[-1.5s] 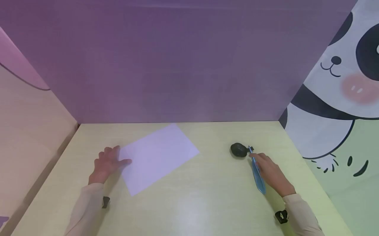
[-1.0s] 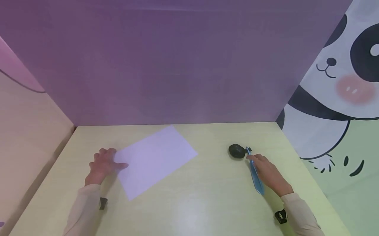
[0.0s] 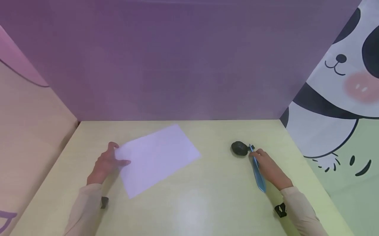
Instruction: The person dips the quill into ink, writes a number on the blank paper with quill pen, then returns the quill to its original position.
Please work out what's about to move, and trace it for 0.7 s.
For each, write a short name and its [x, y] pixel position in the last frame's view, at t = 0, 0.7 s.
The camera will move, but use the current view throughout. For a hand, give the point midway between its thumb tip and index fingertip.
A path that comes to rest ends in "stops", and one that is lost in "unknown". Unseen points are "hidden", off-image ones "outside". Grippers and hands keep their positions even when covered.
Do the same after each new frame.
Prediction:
left hand: [120, 153] [111, 155]

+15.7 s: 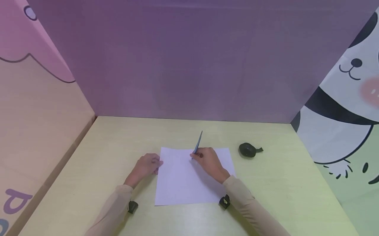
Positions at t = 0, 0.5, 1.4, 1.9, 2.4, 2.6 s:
right hand: [186, 155] [186, 157] [185, 161] [184, 163] stops

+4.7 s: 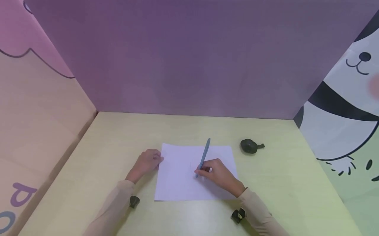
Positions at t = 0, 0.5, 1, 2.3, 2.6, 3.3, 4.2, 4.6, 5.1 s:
blue feather quill pen: [204, 156] [206, 156] [208, 157] [212, 155] [213, 155] [214, 152] [216, 150] stops
right hand: [191, 172] [193, 172] [195, 173] [200, 171] [201, 170] [202, 167] [203, 163] [203, 162] [203, 159]

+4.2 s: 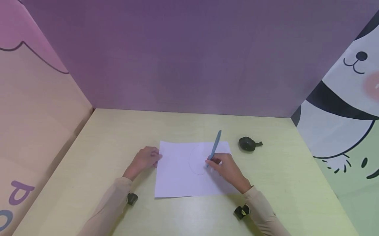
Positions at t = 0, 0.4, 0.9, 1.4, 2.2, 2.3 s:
blue feather quill pen: [214, 148] [215, 148] [216, 146] [215, 145] [210, 142] [210, 141]
right hand: [201, 161] [201, 160] [202, 157] [201, 155] [198, 152] [197, 152]

